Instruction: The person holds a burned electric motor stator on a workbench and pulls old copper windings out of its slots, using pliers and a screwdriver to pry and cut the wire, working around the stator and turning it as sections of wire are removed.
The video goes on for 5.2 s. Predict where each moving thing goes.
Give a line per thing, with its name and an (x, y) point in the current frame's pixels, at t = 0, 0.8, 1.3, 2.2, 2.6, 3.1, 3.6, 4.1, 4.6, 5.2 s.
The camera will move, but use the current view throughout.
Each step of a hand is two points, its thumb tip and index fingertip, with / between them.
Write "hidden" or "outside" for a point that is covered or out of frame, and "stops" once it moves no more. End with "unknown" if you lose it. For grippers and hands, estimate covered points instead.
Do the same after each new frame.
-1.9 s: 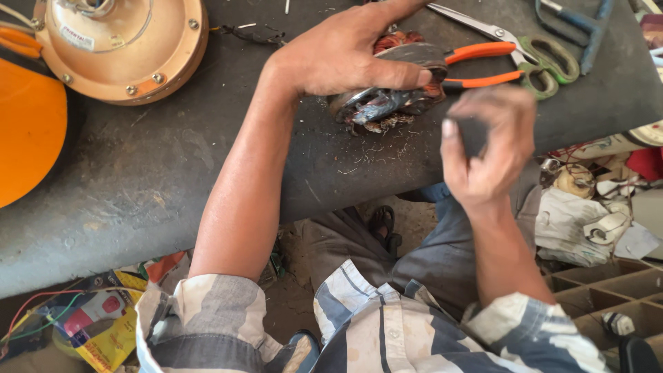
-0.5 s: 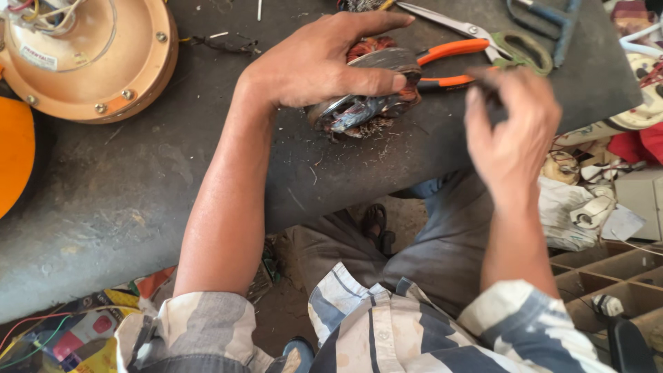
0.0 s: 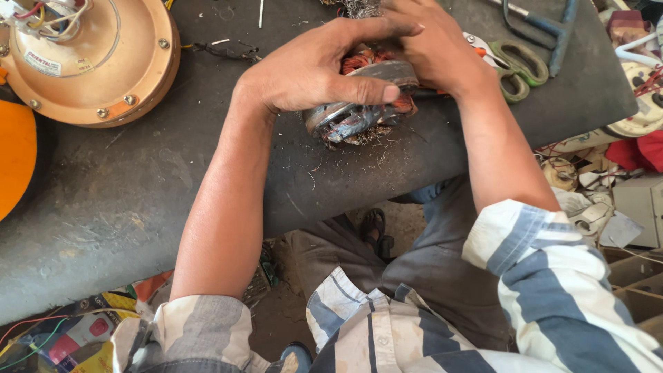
round motor stator with copper windings: (363, 102) (372, 102) (374, 103) (376, 106) (385, 106) (384, 110) (378, 101) stops
green-handled screwdriver: (448, 38) (581, 86) (501, 155) (478, 136) (479, 139) (472, 155) (476, 176) (502, 179) (505, 169) (496, 143)
left hand: (395, 105)/(416, 24) (403, 92)/(423, 17) (411, 95)/(429, 22) (422, 96)/(437, 30) (433, 86)/(449, 11) (424, 94)/(435, 15) (414, 84)/(415, 17) (414, 87)/(418, 16) (413, 88)/(418, 15) (417, 90)/(423, 13)
right hand: (380, 47)/(383, 29) (562, 86)/(583, 62) (477, 152)/(519, 140) (449, 132)/(493, 121) (448, 125)/(491, 121) (443, 144)/(474, 128) (471, 179)/(495, 166) (497, 190)/(536, 168) (502, 174)/(537, 163) (464, 134)/(505, 121)

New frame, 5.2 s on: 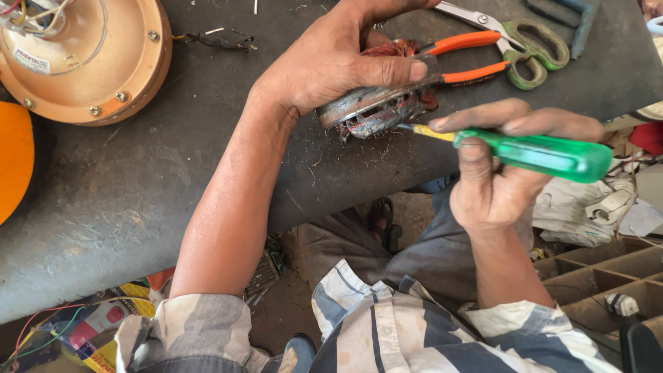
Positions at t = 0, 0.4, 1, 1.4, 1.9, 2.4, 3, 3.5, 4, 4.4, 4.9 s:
round motor stator with copper windings: (380, 93) (384, 92) (381, 93) (382, 89) (381, 90) (382, 88) (381, 89) (380, 85) (381, 87) (376, 91) (364, 99)
green-handled screwdriver: (499, 146) (390, 187) (335, 220) (327, 215) (324, 220) (318, 213) (322, 213) (359, 225) (451, 205) (528, 139) (531, 131)
left hand: (419, 80)/outside (424, 76)/outside (420, 68)/(417, 5) (421, 64)/outside (427, 66)/outside (420, 59)/outside (421, 51)/outside (414, 37)/outside (418, 40)/outside (418, 59)/outside (406, 95)/(408, 17)
right hand: (468, 129)/(513, 114) (344, 165)/(365, 155) (330, 222)/(323, 208) (322, 223)/(308, 212) (315, 232)/(305, 227) (304, 225)/(301, 220) (303, 229)/(305, 225) (336, 239)/(335, 235) (420, 203)/(423, 213) (493, 129)/(516, 113) (521, 126)/(543, 116)

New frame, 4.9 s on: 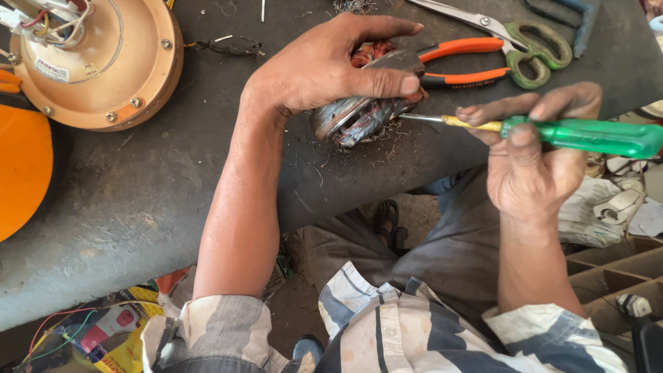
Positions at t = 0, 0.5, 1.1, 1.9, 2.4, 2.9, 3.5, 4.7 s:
green-handled screwdriver: (530, 130) (528, 132) (525, 122) (484, 154) (500, 133) (587, 153) hidden (386, 4)
left hand: (410, 97)/(410, 23) (405, 104)/(428, 36) (417, 93)/(450, 50) (399, 93)/(442, 50) (390, 86)/(428, 50) (390, 89)/(430, 48) (380, 92)/(409, 32) (404, 82)/(423, 36)
right hand: (520, 125)/(542, 116) (511, 135)/(526, 122) (520, 112)/(524, 113) (499, 152)/(483, 148) (469, 127)/(464, 119) (620, 165)/(603, 150) unknown

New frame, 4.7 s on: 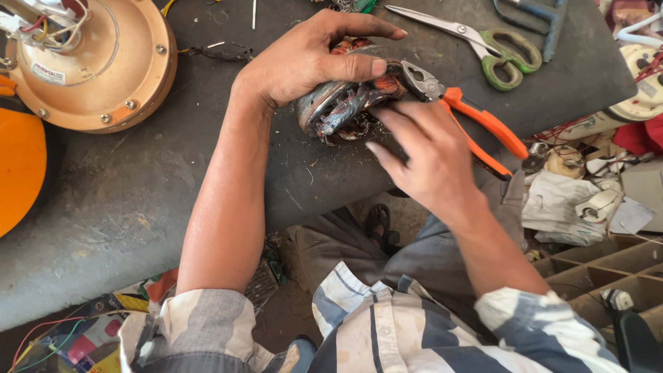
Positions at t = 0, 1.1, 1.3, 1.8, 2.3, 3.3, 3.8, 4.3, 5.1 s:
round motor stator with copper windings: (350, 92) (351, 89) (351, 90) (348, 87) (347, 88) (348, 89) (350, 88) (356, 93) (374, 90)
orange-handled pliers: (460, 112) (460, 112) (460, 112) (460, 112) (460, 112) (460, 112) (460, 112) (468, 120) (454, 139)
left hand: (384, 76)/(401, 35) (382, 74)/(400, 34) (381, 75)/(398, 35) (373, 63)/(392, 30) (371, 60)/(391, 27) (371, 64)/(389, 30) (374, 60)/(389, 29) (381, 69)/(403, 26) (401, 42)/(386, 33)
right hand: (378, 147)/(384, 116) (361, 139)/(367, 128) (357, 139)/(366, 123) (358, 134)/(357, 120) (360, 144)/(356, 127) (358, 157)/(357, 148) (403, 144)/(406, 130) (477, 157)/(491, 135) (486, 183)/(477, 147)

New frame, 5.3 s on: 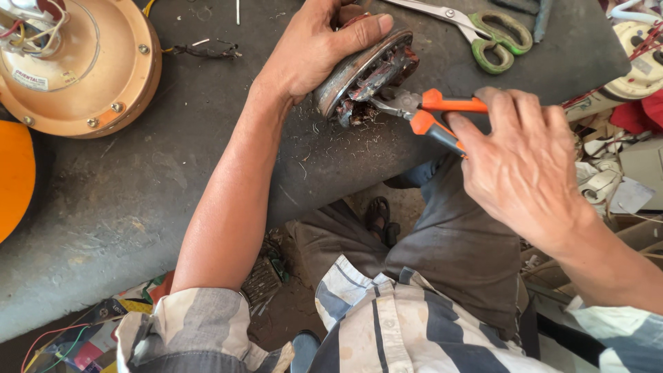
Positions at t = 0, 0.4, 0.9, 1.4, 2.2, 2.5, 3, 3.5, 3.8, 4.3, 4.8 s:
orange-handled pliers: (433, 115) (426, 123) (424, 144) (427, 126) (420, 146) (421, 147) (427, 126) (422, 122) (424, 132) (412, 142) (439, 147)
left hand: (382, 25)/(372, 16) (388, 28)/(380, 3) (391, 29)/outside (380, 24)/outside (377, 26)/outside (374, 31)/outside (376, 31)/outside (377, 31)/outside (388, 35)/outside (368, 25)/outside (375, 36)/(372, 0)
right hand: (470, 148)/(459, 116) (464, 154)/(453, 127) (437, 178)/(424, 175) (444, 166)/(446, 137) (436, 176)/(420, 172) (437, 178)/(411, 159) (459, 164)/(456, 128) (462, 147)/(463, 132) (451, 165)/(444, 152) (433, 173)/(416, 169) (468, 191)/(449, 177)

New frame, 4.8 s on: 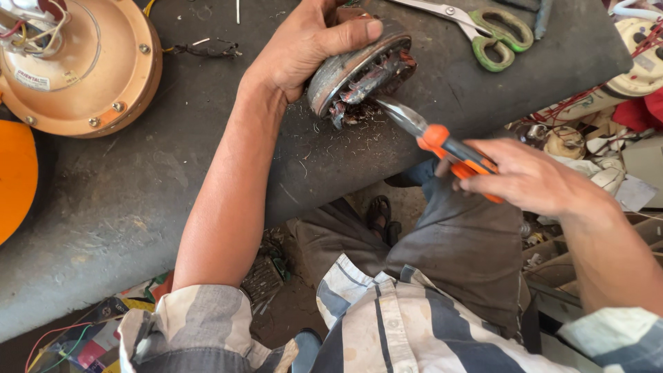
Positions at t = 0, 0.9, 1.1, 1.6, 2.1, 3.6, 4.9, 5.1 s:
round motor stator with copper windings: (362, 70) (362, 69) (363, 68) (360, 73) (353, 81) (354, 65) (343, 94) (353, 100)
orange-handled pliers: (437, 142) (484, 96) (483, 96) (479, 98) (444, 70) (428, 51) stops
left hand: (372, 33)/outside (370, 41)/outside (376, 33)/outside (375, 48)/outside (358, 92)/outside (374, 71)/outside (331, 95)/outside (353, 110)/outside
right hand: (466, 186)/(447, 173) (532, 127)/(478, 108) (528, 125)/(477, 104) (509, 126)/(469, 117) (443, 107)/(465, 69) (379, 111)/(383, 101) (360, 196)/(354, 166) (388, 218)/(374, 205)

